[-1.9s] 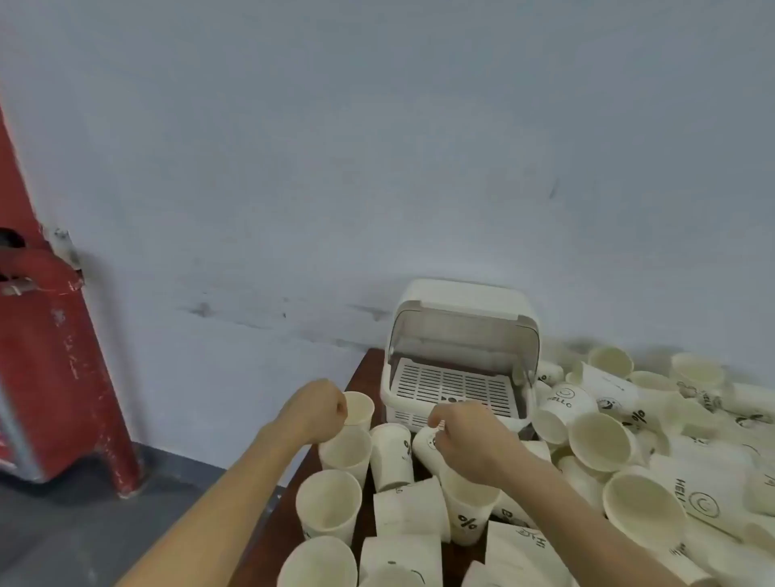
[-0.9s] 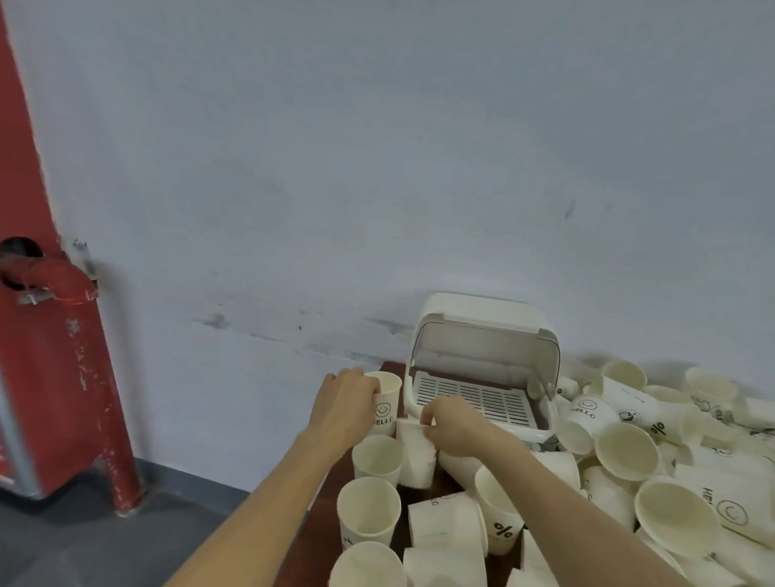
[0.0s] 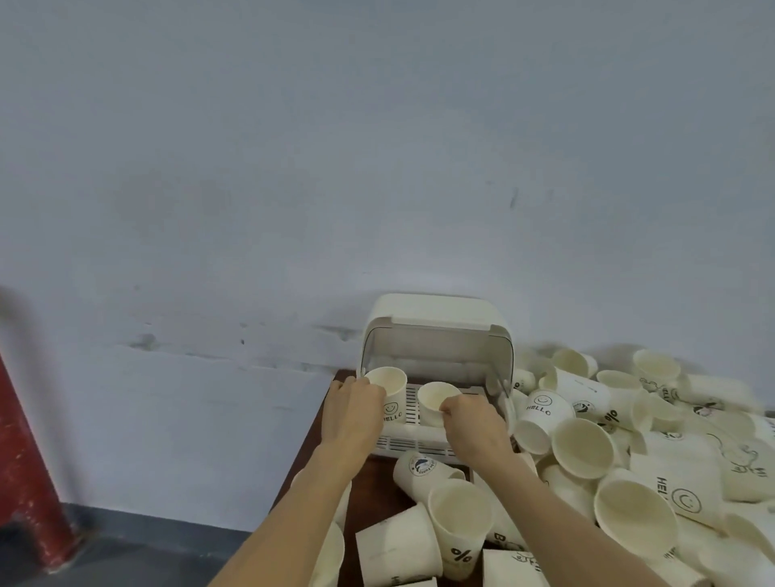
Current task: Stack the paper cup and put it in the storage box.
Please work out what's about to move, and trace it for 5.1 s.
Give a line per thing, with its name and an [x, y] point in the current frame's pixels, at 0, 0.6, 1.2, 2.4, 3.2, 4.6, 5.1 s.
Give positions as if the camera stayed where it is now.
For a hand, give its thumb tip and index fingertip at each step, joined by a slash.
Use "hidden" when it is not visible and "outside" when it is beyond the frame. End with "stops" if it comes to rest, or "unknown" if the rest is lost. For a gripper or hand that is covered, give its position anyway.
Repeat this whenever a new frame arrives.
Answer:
white paper cup: [437, 405] [433, 411] [433, 410] [440, 425] [440, 425] hidden hidden
HELLO smiley paper cup: [398, 547] [398, 547] [398, 547] [397, 545] [387, 545] [386, 381] [385, 367]
paper cup with percent sign: [460, 529] [460, 529] [460, 529] [451, 524] [476, 477] [438, 406] [436, 406]
left hand: [371, 393]/[377, 395] [372, 410]/[376, 409] [376, 421]/[375, 413] [411, 489]/[428, 473] [394, 495]/[402, 494] [367, 359]/[366, 359] [373, 374]/[377, 371]
right hand: [455, 410]/[444, 409] [454, 425]/[445, 423] [455, 426]/[443, 414] [487, 528]/[482, 529] [495, 470]/[506, 483] [465, 422]/[453, 424] [455, 431]/[446, 419]

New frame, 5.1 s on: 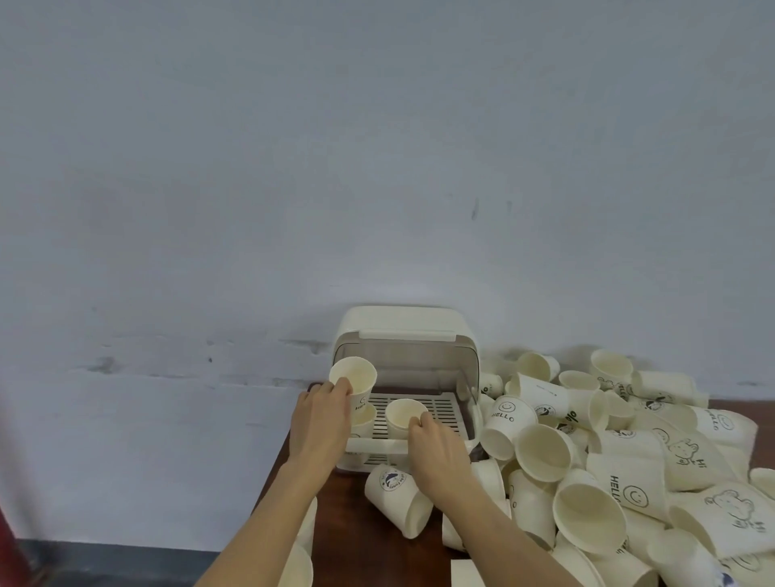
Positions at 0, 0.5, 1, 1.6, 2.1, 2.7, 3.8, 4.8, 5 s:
HELLO smiley paper cup: [354, 384] [359, 407] [359, 415] stops
white paper cup: [545, 453] [545, 453] [545, 453] [545, 453] [545, 453] [542, 449] [543, 407] [354, 375] [350, 382]
HELLO smiley paper cup: [626, 487] [626, 487] [626, 487] [626, 487] [622, 483] [618, 478] [602, 421] [412, 389] [410, 395]
left hand: [341, 392]/[345, 389] [339, 402]/[351, 388] [345, 419]/[350, 418] [463, 413]/[466, 401] [530, 448]/[540, 435] [505, 463]/[516, 460] [529, 405]/[529, 413] [346, 385]/[341, 390] [340, 392]/[336, 398]
right hand: [424, 443]/[415, 431] [421, 449]/[416, 425] [418, 458]/[416, 412] [512, 423]/[498, 407] [640, 456]/[630, 452] [664, 488]/[667, 490] [637, 429]/[623, 430] [433, 396]/[429, 401] [430, 407]/[426, 410]

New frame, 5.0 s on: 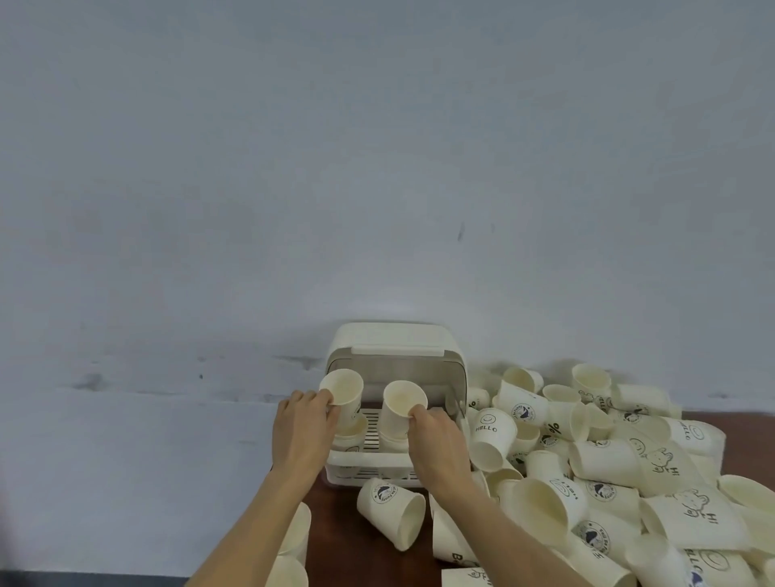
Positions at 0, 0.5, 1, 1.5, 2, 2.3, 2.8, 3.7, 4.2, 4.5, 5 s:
white paper cup: [343, 397] [346, 421] [349, 426] [348, 428] [348, 428] [348, 428] [348, 428] [348, 428] [348, 428] [348, 428] hidden
HELLO smiley paper cup: [401, 409] [397, 426] [396, 428] [396, 429] [396, 431] [396, 431] [396, 431] [396, 431] [396, 431] [396, 431] hidden
HELLO smiley paper cup: [492, 438] [492, 438] [492, 438] [492, 438] [492, 438] [494, 439] [497, 451] [444, 407] [368, 384] [350, 395] [346, 419]
paper cup with blue logo: [521, 405] [521, 405] [521, 405] [521, 405] [521, 405] [509, 391] [501, 393] [485, 396] [425, 395] [406, 392] [396, 419]
left hand: [333, 406]/[329, 412] [335, 423]/[336, 428] [345, 432]/[343, 435] [433, 418]/[434, 403] [486, 417]/[486, 409] [490, 406]/[488, 401] [503, 415]/[503, 412] [435, 387]/[436, 392] [354, 379]/[359, 382] [337, 390]/[344, 392] [335, 413]/[342, 406]
right hand: [420, 420]/[416, 423] [422, 443]/[412, 443] [411, 458]/[410, 422] [485, 424]/[478, 411] [534, 419]/[515, 401] [517, 402]/[501, 387] [519, 397]/[511, 394] [511, 400]/[501, 399] [440, 390]/[442, 394] [422, 397]/[423, 400] [413, 415]/[410, 414]

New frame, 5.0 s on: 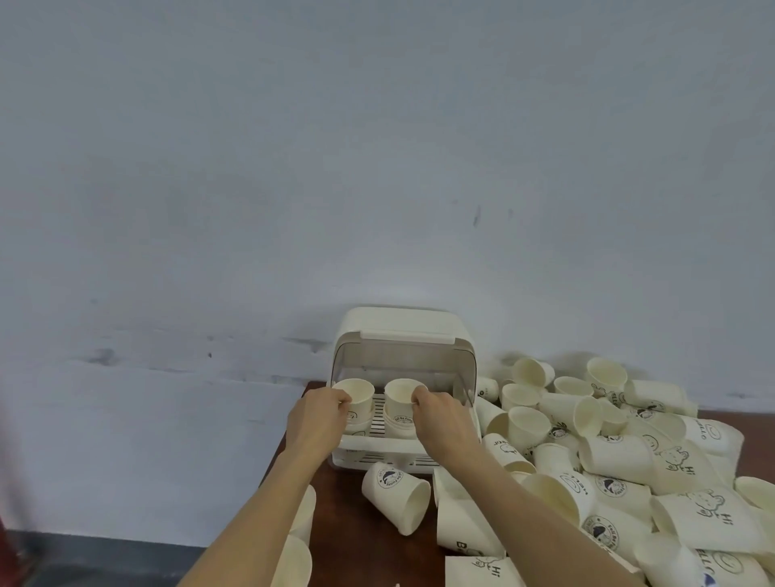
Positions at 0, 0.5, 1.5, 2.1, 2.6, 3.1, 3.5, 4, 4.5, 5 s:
white printed paper cup: [618, 458] [618, 458] [618, 458] [618, 458] hidden hidden hidden [593, 421] [493, 405] [396, 373]
Hi cartoon paper cup: [678, 464] [678, 464] [678, 464] [678, 464] [678, 464] [679, 461] [677, 440] [654, 414] [537, 397] [435, 382]
left hand: [343, 396]/[350, 390] [347, 406]/[354, 405] [520, 435]/[521, 432] [603, 441]/[609, 436] [642, 455]/[655, 441] [632, 455]/[644, 458] [611, 431]/[627, 434] [569, 412]/[576, 413] [479, 389]/[479, 383] [382, 365]/[385, 362]
right hand: [421, 402]/[418, 401] [424, 418]/[417, 418] [604, 435]/[596, 420] [729, 470]/[733, 474] [725, 491]/[717, 488] [720, 480]/[701, 477] [713, 443]/[702, 449] [676, 419]/[668, 428] [561, 400]/[554, 412] [459, 385]/[452, 392]

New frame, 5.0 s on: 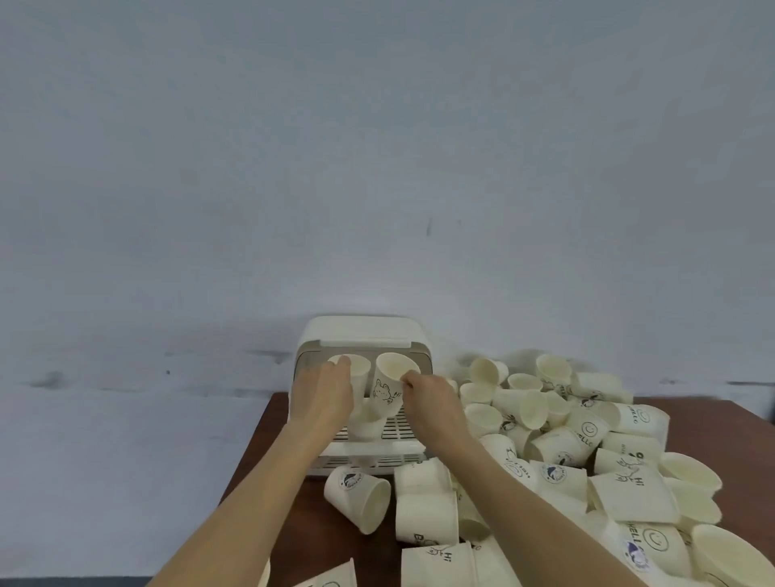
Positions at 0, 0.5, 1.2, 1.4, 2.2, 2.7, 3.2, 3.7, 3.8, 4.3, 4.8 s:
white printed paper cup: [354, 378] [312, 382] [317, 411] [318, 410] [317, 413] [317, 413] [317, 413] [317, 413] [317, 413] [317, 413] hidden
Hi cartoon paper cup: [391, 384] [367, 409] stops
paper cup with blue logo: [505, 461] [505, 461] [505, 461] [505, 461] [505, 487] [516, 465] [531, 457] [523, 452] [516, 444] [414, 405] [326, 379]
Hi cartoon paper cup: [633, 494] [633, 494] [633, 494] [633, 494] [633, 494] [616, 495] [624, 495] [591, 468] [573, 451] [464, 409] [382, 379]
left hand: [338, 371]/[342, 367] [301, 376]/[305, 373] [301, 415]/[307, 422] [316, 418]/[322, 406] [498, 474]/[493, 496] [521, 484]/[518, 495] [535, 460]/[533, 475] [518, 452]/[518, 467] [510, 445]/[508, 458] [406, 401]/[405, 414] [315, 378]/[316, 388]
right hand: [412, 385]/[406, 392] [388, 413]/[380, 411] [385, 439]/[379, 404] [401, 434]/[393, 411] [534, 464]/[520, 433] [644, 493]/[636, 479] [671, 506]/[670, 510] [630, 463]/[624, 467] [616, 448]/[609, 450] [483, 412]/[479, 410] [398, 387]/[397, 384]

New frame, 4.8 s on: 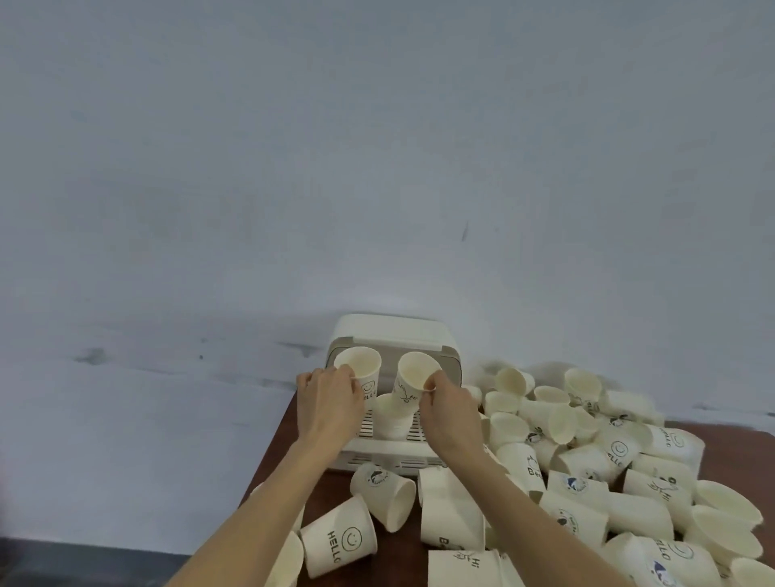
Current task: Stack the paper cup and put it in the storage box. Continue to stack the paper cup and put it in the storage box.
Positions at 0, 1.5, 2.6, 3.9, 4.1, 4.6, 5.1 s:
paper cup with blue logo: [360, 375] [343, 404] [343, 404] [343, 404] [343, 404] [343, 404] hidden
Hi cartoon paper cup: [414, 380] [395, 416] stops
paper cup with deer print: outside outside outside [556, 520] [522, 498] [434, 434] [384, 375]
white printed paper cup: hidden hidden hidden outside outside [527, 472] [443, 384]
left hand: [351, 373]/[350, 383] [404, 465]/[405, 460] outside [579, 561]/[576, 556] [538, 532]/[537, 524] [435, 430]/[436, 428] [367, 372]/[368, 382]
right hand: [432, 389]/[430, 386] [437, 458]/[427, 437] outside outside outside [535, 456]/[538, 470] [451, 386]/[447, 393]

